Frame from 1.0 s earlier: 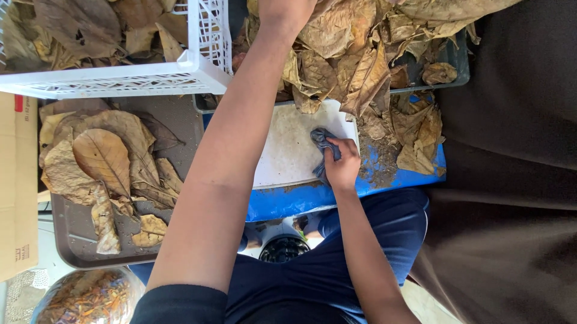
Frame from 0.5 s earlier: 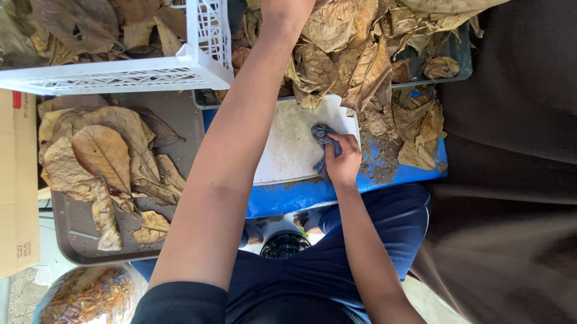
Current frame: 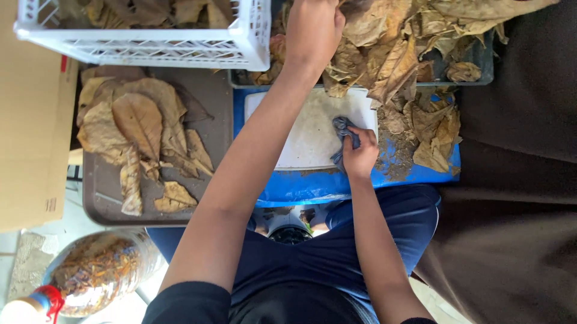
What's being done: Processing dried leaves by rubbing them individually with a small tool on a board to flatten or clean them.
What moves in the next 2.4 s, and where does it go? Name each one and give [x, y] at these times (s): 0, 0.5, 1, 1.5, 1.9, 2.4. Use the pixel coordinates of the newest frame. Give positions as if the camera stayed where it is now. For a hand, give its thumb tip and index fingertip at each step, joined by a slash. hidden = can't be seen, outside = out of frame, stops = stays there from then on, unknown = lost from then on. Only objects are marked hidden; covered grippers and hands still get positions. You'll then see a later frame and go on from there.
crumpled blue-gray cloth: [343, 132] [343, 136] [343, 136] [344, 137] [332, 138] [306, 137]
small oval dark brown leaf: [353, 5] [331, 39] [305, 125] [316, 119] [314, 120] [312, 115]
left hand: [332, 8]/[334, 8] [317, 75]/[317, 80] [298, 150]/[297, 145] [311, 143]/[311, 121] [314, 155]/[308, 115] [313, 163]/[302, 107]
right hand: [351, 135]/[350, 128] [351, 136]/[350, 129] [351, 138]/[349, 132] [346, 140]/[348, 132] [339, 141]/[336, 133] [313, 132]/[305, 127]

